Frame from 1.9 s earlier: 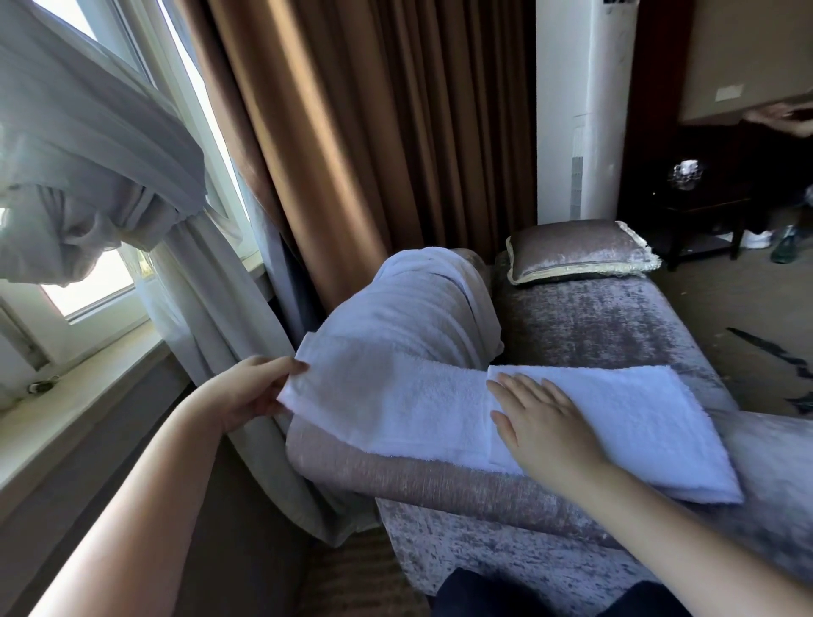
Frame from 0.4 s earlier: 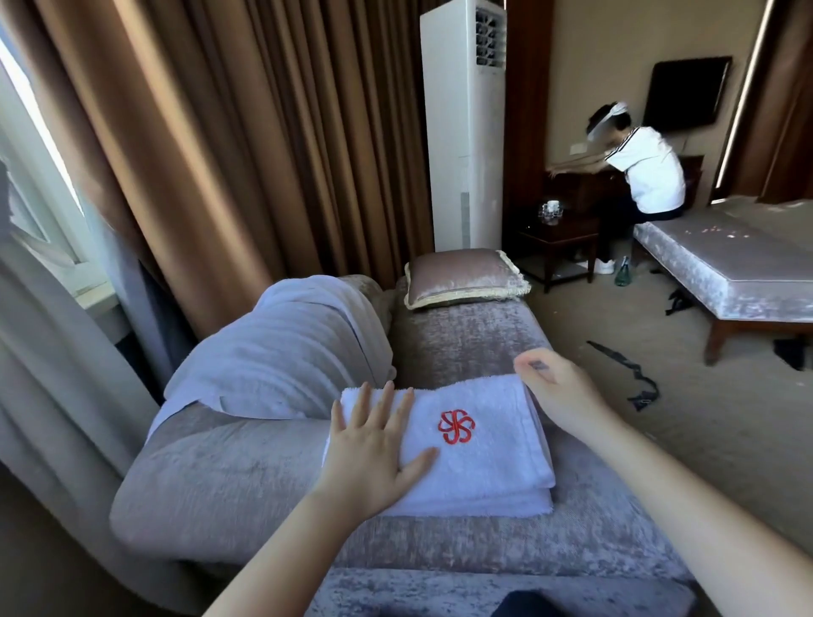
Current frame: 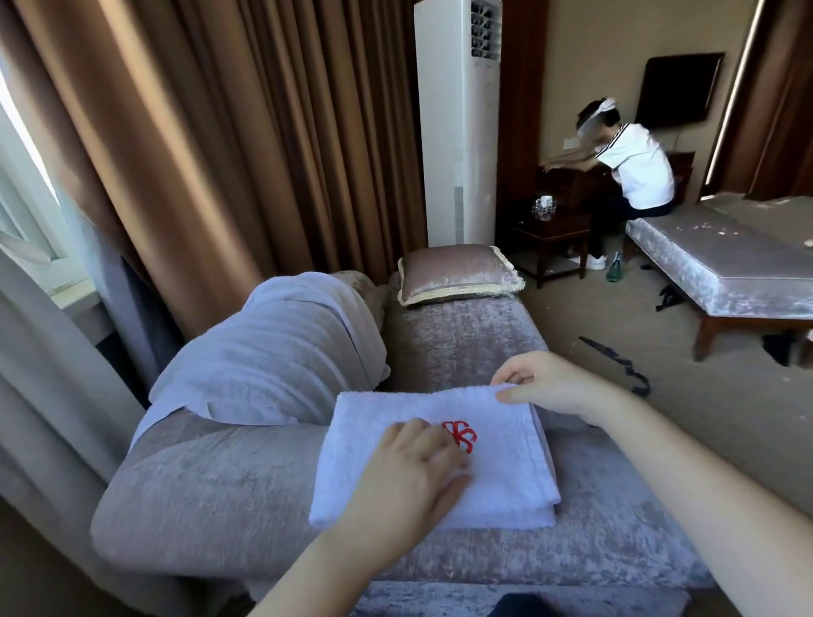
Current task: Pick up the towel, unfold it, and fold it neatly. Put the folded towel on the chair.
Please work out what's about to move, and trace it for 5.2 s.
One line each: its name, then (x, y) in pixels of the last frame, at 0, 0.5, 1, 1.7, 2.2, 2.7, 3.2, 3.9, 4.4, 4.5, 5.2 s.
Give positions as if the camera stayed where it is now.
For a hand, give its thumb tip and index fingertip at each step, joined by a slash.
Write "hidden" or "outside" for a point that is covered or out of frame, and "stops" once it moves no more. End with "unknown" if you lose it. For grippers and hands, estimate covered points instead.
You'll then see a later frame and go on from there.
white towel with red flower logo: (434, 455) (435, 454) (442, 458) (436, 454) (436, 452) (441, 459) (442, 456) (435, 455) (452, 516) (459, 525) outside
left hand: (468, 475)/(460, 460) (480, 469)/(472, 478) (378, 376)/(388, 379) (493, 458)/(487, 461) (515, 476)/(504, 480) (399, 376)/(389, 401) (433, 429)/(423, 401) (349, 452)/(333, 483) (359, 533)/(361, 516) (366, 540)/(368, 524) outside
right hand: (491, 393)/(491, 395) (481, 391)/(481, 387) (505, 364)/(536, 398) (504, 385)/(495, 387) (503, 372)/(496, 375) (498, 371)/(537, 390) (472, 401)/(482, 374) (524, 456)/(544, 490) (559, 526)/(551, 531) (565, 539)/(562, 534) outside

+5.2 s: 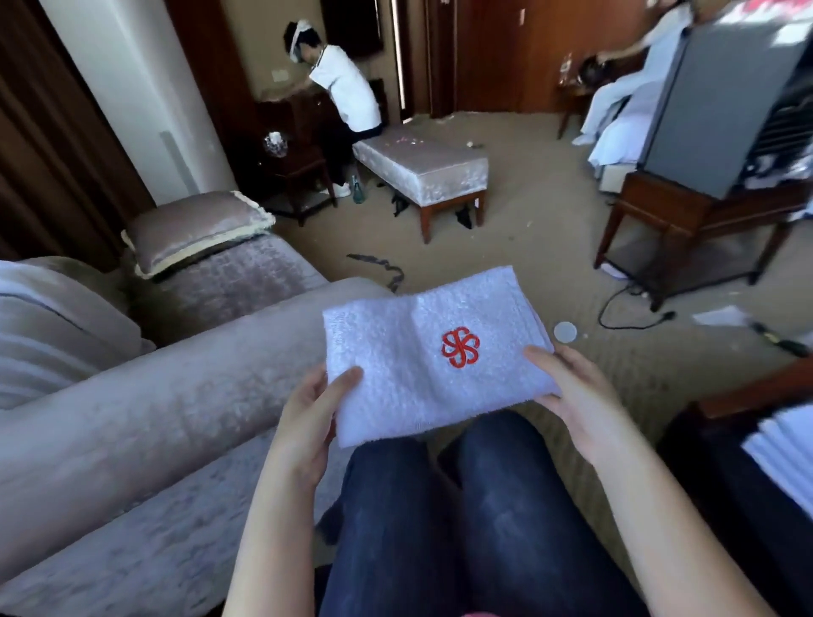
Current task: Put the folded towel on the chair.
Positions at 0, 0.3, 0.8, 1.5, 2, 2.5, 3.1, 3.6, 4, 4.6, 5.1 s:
white towel with red flower logo: (438, 355) (581, 380) outside outside outside outside outside outside outside outside hidden
left hand: (361, 368)/(363, 360) (495, 370)/(494, 363) (783, 458)/(760, 441) outside outside/(811, 401) outside outside outside outside (551, 379)/(542, 365) (273, 367)/(267, 356)
right hand: (526, 349)/(523, 352) (700, 400)/(688, 400) outside outside outside outside outside outside outside (693, 420)/(686, 403) (399, 354)/(391, 343)

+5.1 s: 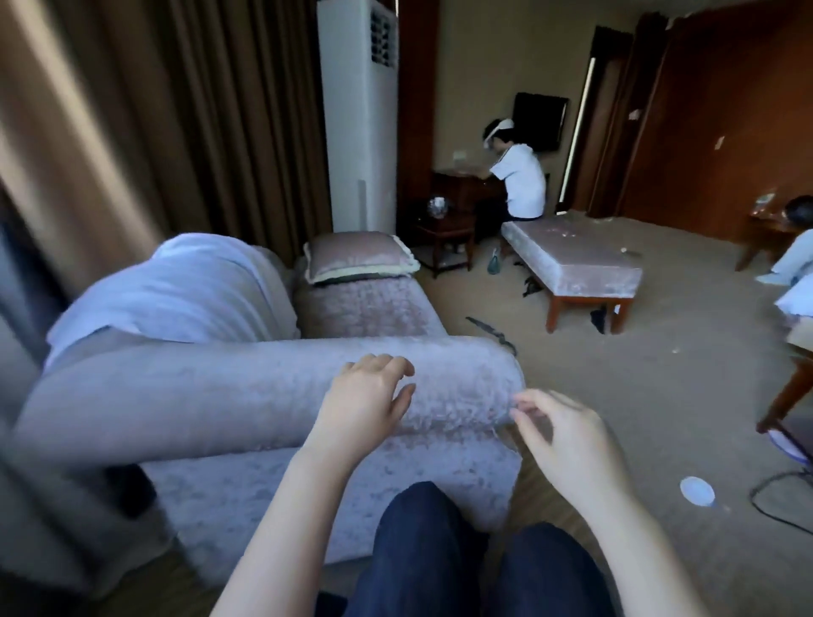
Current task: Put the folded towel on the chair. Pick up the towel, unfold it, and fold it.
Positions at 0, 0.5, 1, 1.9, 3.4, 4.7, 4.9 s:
white towel with red flower logo: (171, 299) (171, 299) (171, 299) (173, 289) (191, 286) (233, 300) (263, 266)
left hand: (407, 385)/(404, 375) (254, 377)/(250, 359) (185, 340)/(180, 316) (177, 332)/(175, 326) (151, 307)/(146, 299) (197, 207)/(194, 203) (189, 134)/(185, 131)
right hand: (516, 418)/(511, 405) (365, 350)/(359, 341) (265, 321)/(258, 319) (209, 320)/(214, 316) (234, 268)/(235, 267) (292, 247)/(299, 238) (328, 216)/(332, 211)

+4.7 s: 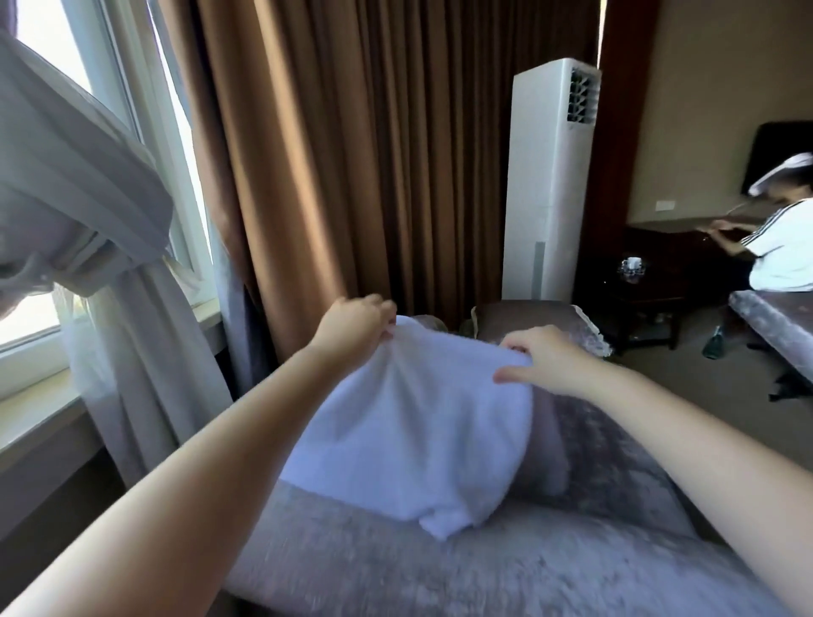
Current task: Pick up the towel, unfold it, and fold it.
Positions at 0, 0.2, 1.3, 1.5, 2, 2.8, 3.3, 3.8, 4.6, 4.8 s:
white towel with red flower logo: (413, 426) (452, 393) (536, 603) (542, 613) (515, 576) (515, 487) (545, 594) (500, 553) (443, 550) (462, 565)
left hand: (392, 324)/(390, 318) (399, 255)/(395, 249) (456, 600)/(427, 588) (443, 431)/(440, 427) (419, 444)/(414, 442) (228, 313)/(223, 310) (21, 225)/(29, 227) (269, 349)/(283, 348) (575, 516)/(566, 505) (617, 527)/(602, 523)
right hand: (490, 379)/(499, 367) (541, 343)/(549, 337) outside (613, 480)/(623, 497) (610, 488)/(634, 501) outside outside (798, 405)/(804, 411) outside outside

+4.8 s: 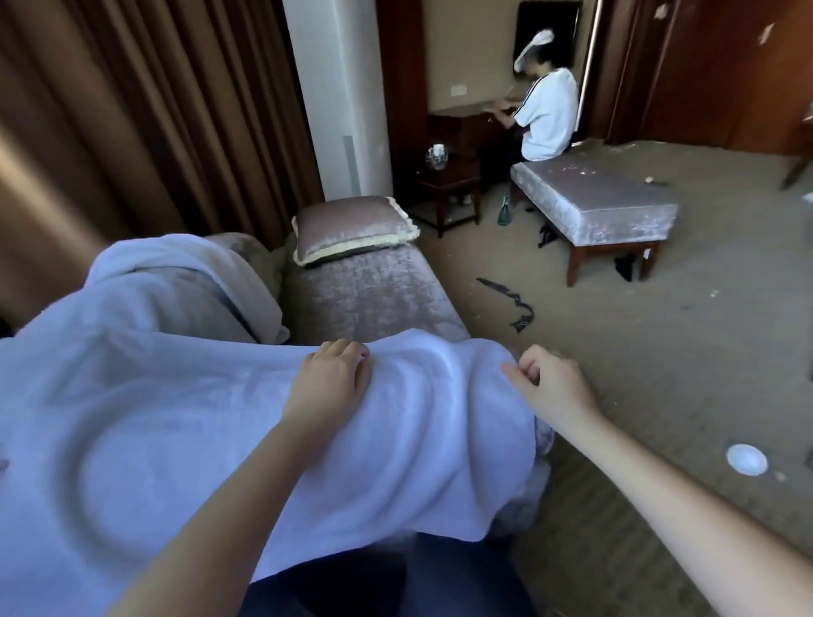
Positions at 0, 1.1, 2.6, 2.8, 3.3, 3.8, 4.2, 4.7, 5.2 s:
white towel with red flower logo: (241, 445) (262, 447) (262, 467) (262, 460) (292, 421) (279, 408) (262, 410) stops
left hand: (365, 360)/(365, 363) (324, 564)/(338, 538) (255, 571)/(247, 564) (206, 554)/(212, 558) (216, 371)/(202, 394) (263, 362)/(253, 357) (376, 385)/(366, 372) (232, 425)/(240, 405) outside
right hand: (506, 364)/(525, 380) (457, 554)/(448, 556) (603, 487)/(572, 455) (603, 446)/(592, 445) (568, 349)/(599, 377) (522, 342)/(533, 351) (465, 354)/(468, 344) (364, 382)/(355, 370) (117, 505)/(74, 493)

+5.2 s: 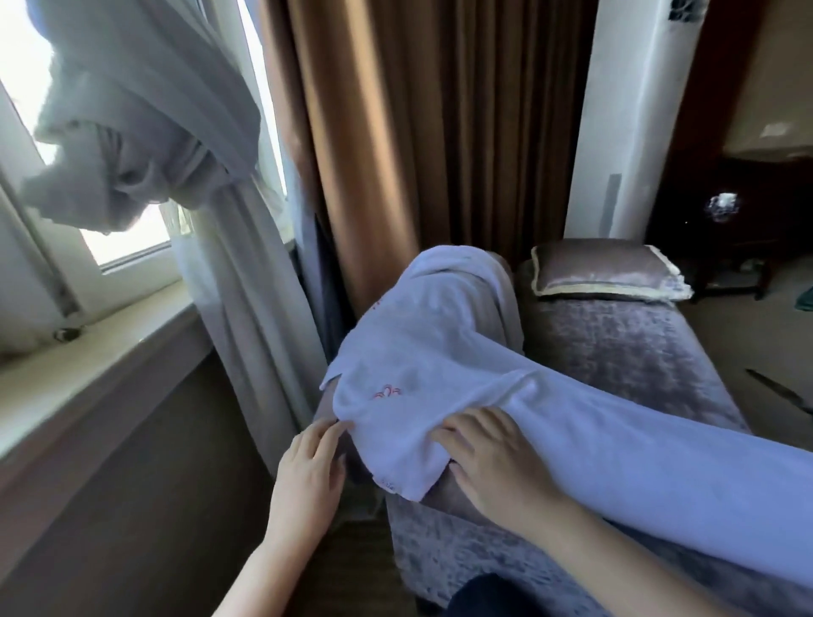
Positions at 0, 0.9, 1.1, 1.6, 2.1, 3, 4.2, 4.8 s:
white towel with red flower logo: (591, 445) (529, 400) (548, 413) (584, 439) (570, 448) (577, 455) stops
left hand: (337, 471)/(346, 428) (327, 384)/(334, 393) (336, 371)/(337, 383) (336, 378)/(338, 400) (317, 405)/(322, 422) (550, 484)/(545, 478) (657, 558)/(653, 538) (740, 493)/(710, 459)
right hand: (457, 464)/(437, 440) (417, 337)/(411, 320) (471, 388)/(466, 379) (539, 449)/(549, 454) (535, 484)/(548, 496) (745, 508)/(723, 491) outside outside

